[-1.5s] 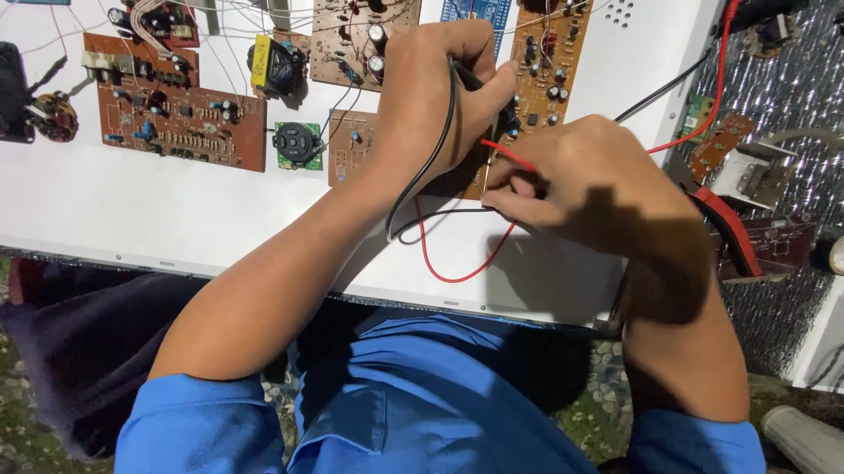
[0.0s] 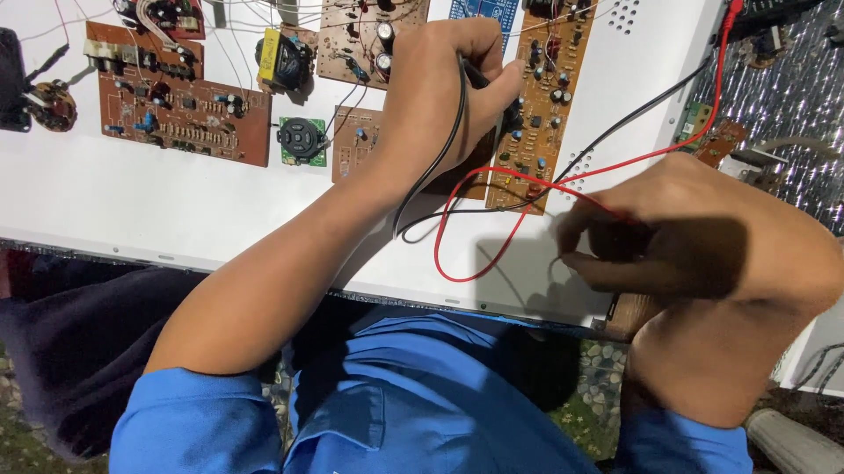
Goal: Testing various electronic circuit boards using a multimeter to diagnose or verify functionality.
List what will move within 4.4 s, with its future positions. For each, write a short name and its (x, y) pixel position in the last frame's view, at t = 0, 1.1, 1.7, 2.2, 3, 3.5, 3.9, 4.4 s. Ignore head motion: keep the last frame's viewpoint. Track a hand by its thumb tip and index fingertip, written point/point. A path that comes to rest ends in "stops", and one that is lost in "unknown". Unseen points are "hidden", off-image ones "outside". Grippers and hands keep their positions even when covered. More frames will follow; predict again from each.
red multimeter probe with lead: (617, 216) (724, 92) (628, 93) (564, 125) (603, 99) (606, 107) stops
black multimeter probe with lead: (473, 75) (473, 76) (469, 75) (474, 79) (487, 86) stops
left hand: (517, 59)/(470, 88) (515, 62)/(468, 88) (515, 59)/(466, 89) (517, 67)/(477, 94) (523, 81)/(497, 112) (517, 64)/(490, 99) (514, 77)/(484, 105) (513, 80)/(491, 110)
right hand: (571, 271)/(569, 262) (695, 88)/(693, 65) (637, 69)/(616, 49) (585, 83)/(576, 91) (574, 105)/(578, 96) (574, 113)/(576, 110) (579, 111)/(578, 105) (583, 112)/(580, 113)

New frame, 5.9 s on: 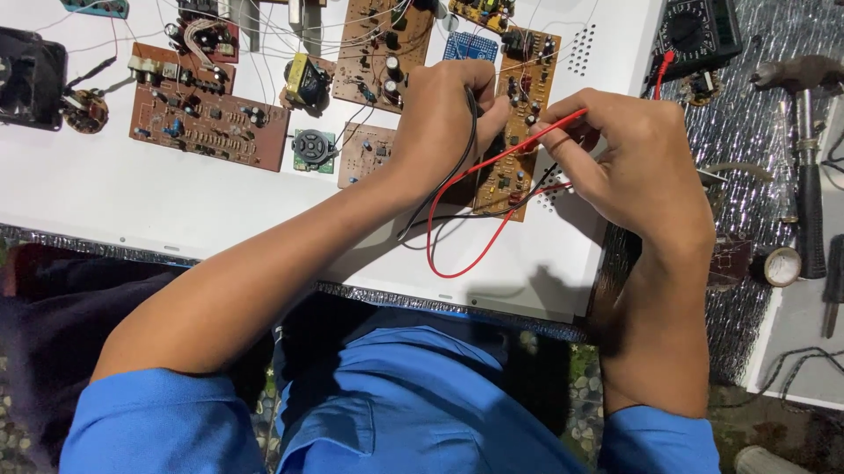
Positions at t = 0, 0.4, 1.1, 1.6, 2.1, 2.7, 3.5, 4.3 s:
black multimeter probe with lead: (472, 103) (478, 104) (530, 103) (522, 100) (515, 101) (516, 112) (509, 109) (507, 110)
left hand: (497, 97)/(470, 118) (497, 99)/(478, 117) (497, 111)/(496, 108) (490, 109)/(490, 110) (496, 104)/(486, 112) (499, 113)/(492, 122) (494, 108)/(484, 118) (493, 109)/(482, 118)

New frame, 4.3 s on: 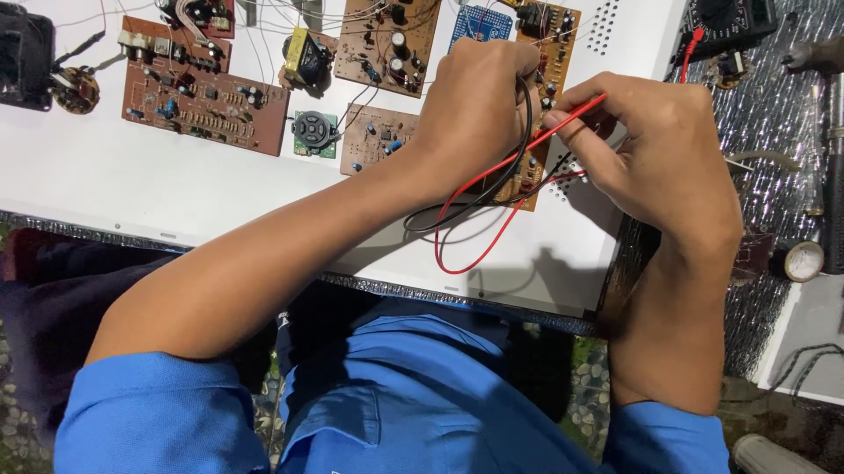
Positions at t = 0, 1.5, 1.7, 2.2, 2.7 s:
black multimeter probe with lead: (522, 91) (513, 90) (511, 90) (509, 98) (507, 100)

